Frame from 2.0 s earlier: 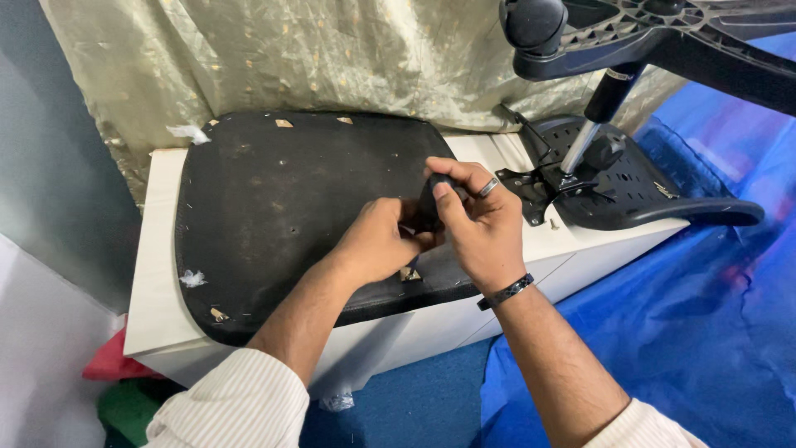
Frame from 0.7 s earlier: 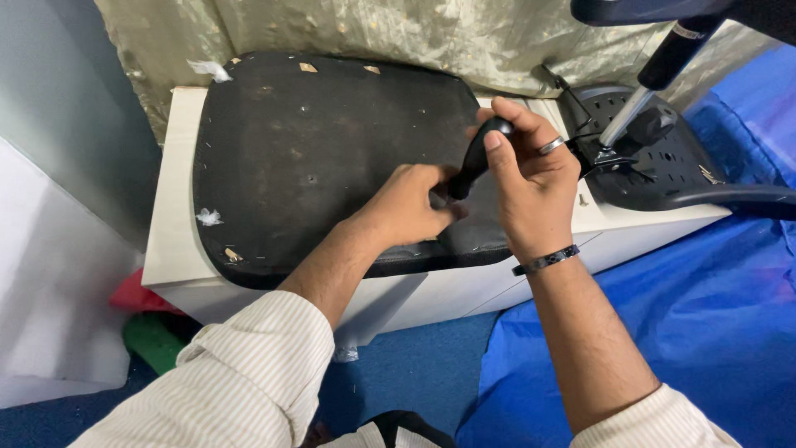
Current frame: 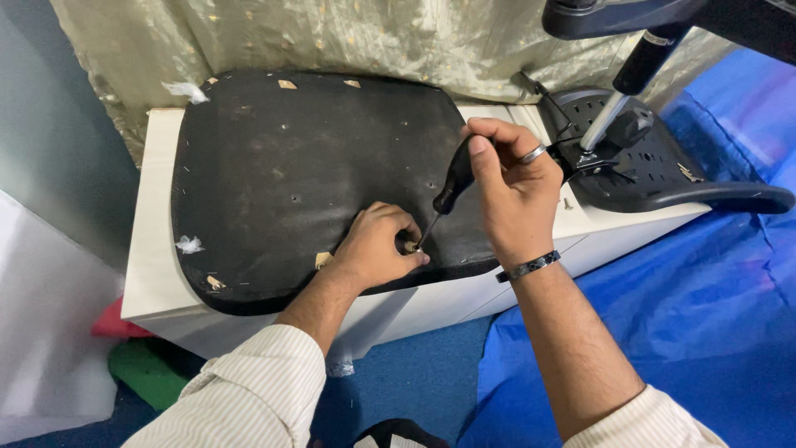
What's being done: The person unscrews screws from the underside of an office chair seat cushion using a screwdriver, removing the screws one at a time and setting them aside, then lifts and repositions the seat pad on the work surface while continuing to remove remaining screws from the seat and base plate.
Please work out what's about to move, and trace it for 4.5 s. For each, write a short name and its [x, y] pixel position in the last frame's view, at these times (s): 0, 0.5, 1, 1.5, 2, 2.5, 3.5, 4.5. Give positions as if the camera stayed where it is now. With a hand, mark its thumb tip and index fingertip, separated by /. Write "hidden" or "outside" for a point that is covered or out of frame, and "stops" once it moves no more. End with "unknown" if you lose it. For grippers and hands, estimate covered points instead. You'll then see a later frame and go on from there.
black-handled screwdriver: [446, 199] [441, 198] [445, 198] [459, 197] [449, 184] [440, 183] [454, 194] [450, 188]
left hand: [425, 262]/[412, 242] [420, 251]/[418, 235] [418, 246]/[418, 233] [463, 207]/[469, 184] [455, 199]/[445, 172] [452, 208]/[441, 179] [430, 258]/[410, 250] [464, 209]/[458, 186]
right hand: [478, 144]/[474, 130] [470, 144]/[468, 125] [471, 147]/[476, 128] [488, 150]/[489, 133] [464, 148]/[471, 123] [473, 143]/[469, 121] [482, 144]/[490, 117] [484, 149]/[482, 121]

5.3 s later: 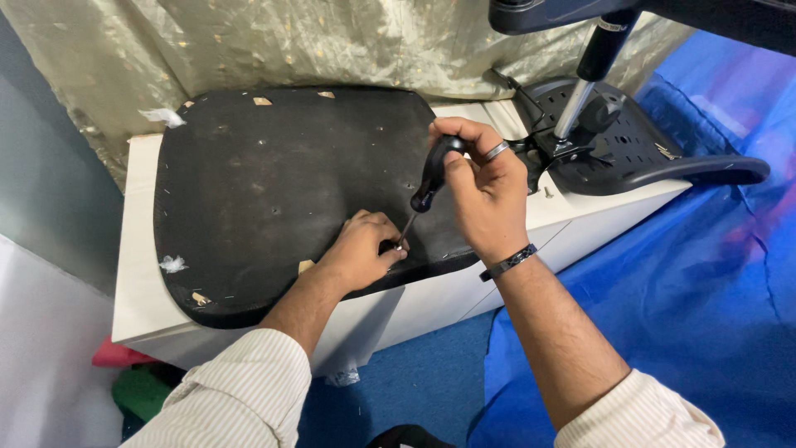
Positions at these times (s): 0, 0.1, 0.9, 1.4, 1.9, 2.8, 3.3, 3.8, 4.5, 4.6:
black-handled screwdriver: [423, 198] [421, 198] [420, 198] [418, 198] [415, 198] [424, 186] [418, 199] [468, 173] [411, 239] [410, 238]
left hand: [403, 256]/[403, 250] [404, 255]/[397, 248] [420, 228]/[416, 208] [412, 246]/[398, 223] [400, 257]/[394, 244] [438, 196]/[419, 175] [416, 240]/[403, 209] [405, 251]/[395, 249] [386, 250]/[388, 245] [389, 249]/[387, 244]
right hand: [442, 153]/[438, 126] [435, 154]/[437, 128] [431, 154]/[434, 133] [438, 155]/[435, 127] [426, 156]/[429, 124] [428, 160]/[431, 133] [436, 162]/[435, 126] [487, 116]/[504, 80] [396, 243]/[408, 241] [393, 245]/[405, 240]

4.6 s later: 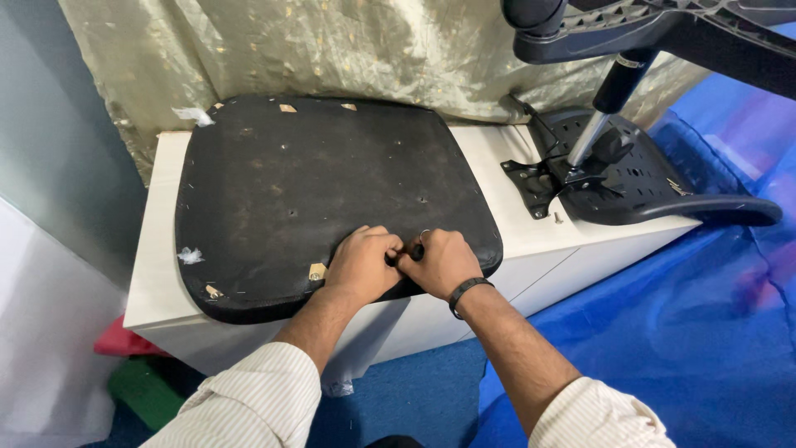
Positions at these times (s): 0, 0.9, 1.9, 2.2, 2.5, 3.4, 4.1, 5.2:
black-handled screwdriver: [418, 251] [493, 277] [509, 292] [486, 265] [505, 298] [488, 271] [489, 264] [486, 262]

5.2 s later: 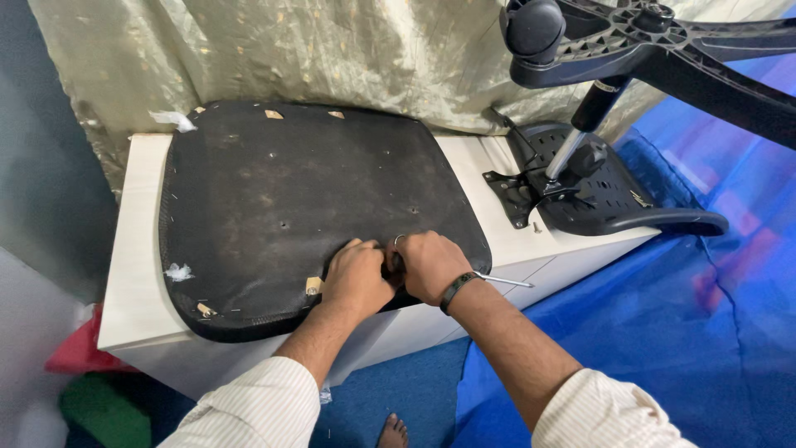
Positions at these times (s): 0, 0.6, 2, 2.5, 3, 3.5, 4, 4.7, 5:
black-handled screwdriver: [478, 275] [481, 274] [535, 230] [519, 229] [542, 212] [454, 213] [338, 235] [337, 240] [332, 245]
left hand: [385, 278]/[383, 275] [388, 278]/[384, 276] [512, 233]/[503, 220] [517, 256]/[501, 231] [482, 223]/[486, 205] [305, 216]/[308, 212] [283, 281]/[302, 265] [324, 278]/[330, 262] [329, 282]/[336, 273]
right hand: [405, 267]/[398, 261] [407, 270]/[401, 264] [518, 233]/[525, 227] [514, 232]/[515, 228] [529, 215]/[539, 210] [459, 170]/[480, 138] [331, 199]/[348, 156] [335, 208]/[357, 165] [328, 214]/[346, 170]

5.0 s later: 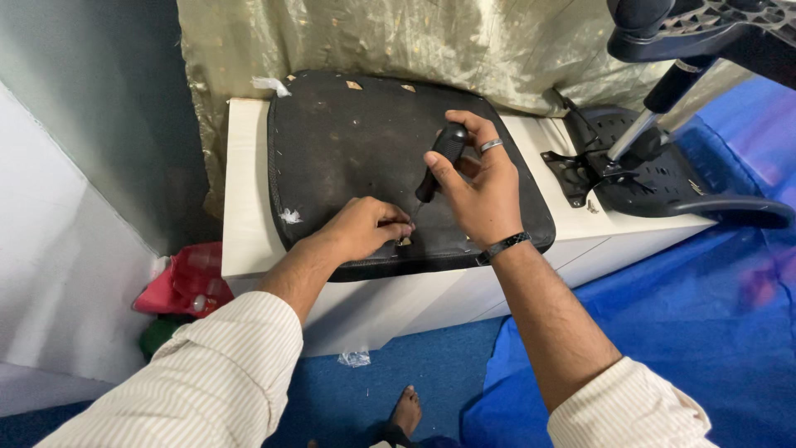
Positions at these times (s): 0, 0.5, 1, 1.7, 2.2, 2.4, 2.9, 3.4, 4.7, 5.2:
black-handled screwdriver: [427, 189] [416, 191] [412, 191] [417, 175] [416, 176] [416, 181] [416, 188] [405, 191] [421, 181] [413, 177]
left hand: [406, 231]/[410, 225] [402, 239]/[403, 231] [399, 242]/[398, 236] [422, 197]/[421, 185] [420, 204]/[407, 187] [419, 209]/[412, 188] [398, 235]/[402, 222] [389, 245]/[392, 237] [419, 204]/[406, 187] [414, 203]/[408, 184]
right hand: [427, 158]/[448, 117] [417, 171]/[432, 117] [419, 154]/[422, 125] [420, 151]/[421, 125] [415, 164]/[423, 127] [421, 161]/[428, 124] [431, 151]/[424, 130] [408, 155]/[403, 137] [423, 160]/[424, 134] [418, 159]/[420, 131]

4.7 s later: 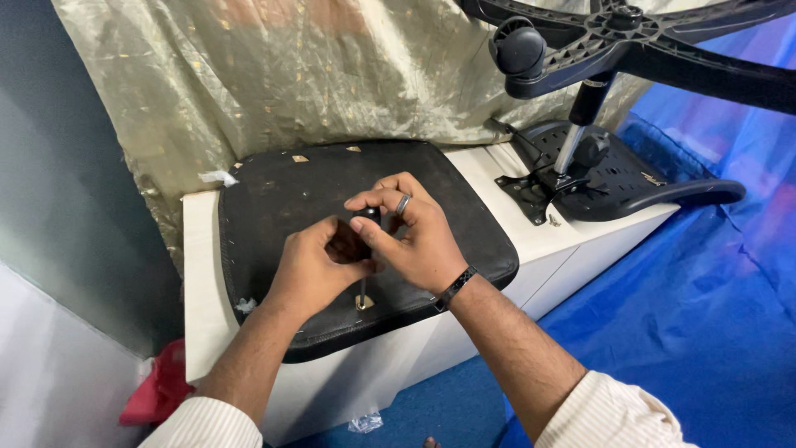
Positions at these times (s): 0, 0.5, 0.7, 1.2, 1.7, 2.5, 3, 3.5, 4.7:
black-handled screwdriver: [366, 244] [357, 242] [358, 245] [361, 260] [364, 261] [364, 245] [361, 260] [362, 255] [365, 263]
left hand: [373, 263]/[358, 250] [367, 264]/[358, 247] [366, 260]/[353, 244] [369, 296]/[364, 280] [369, 297]/[360, 290] [370, 257]/[364, 248] [364, 296]/[362, 280] [370, 300]/[355, 295] [358, 295]/[356, 287]
right hand: [358, 227]/[353, 204] [353, 228]/[348, 203] [353, 232]/[346, 205] [362, 228]/[358, 205] [372, 231]/[364, 205] [368, 225]/[359, 199] [364, 229]/[364, 201] [369, 222]/[359, 199] [358, 248]/[353, 223]

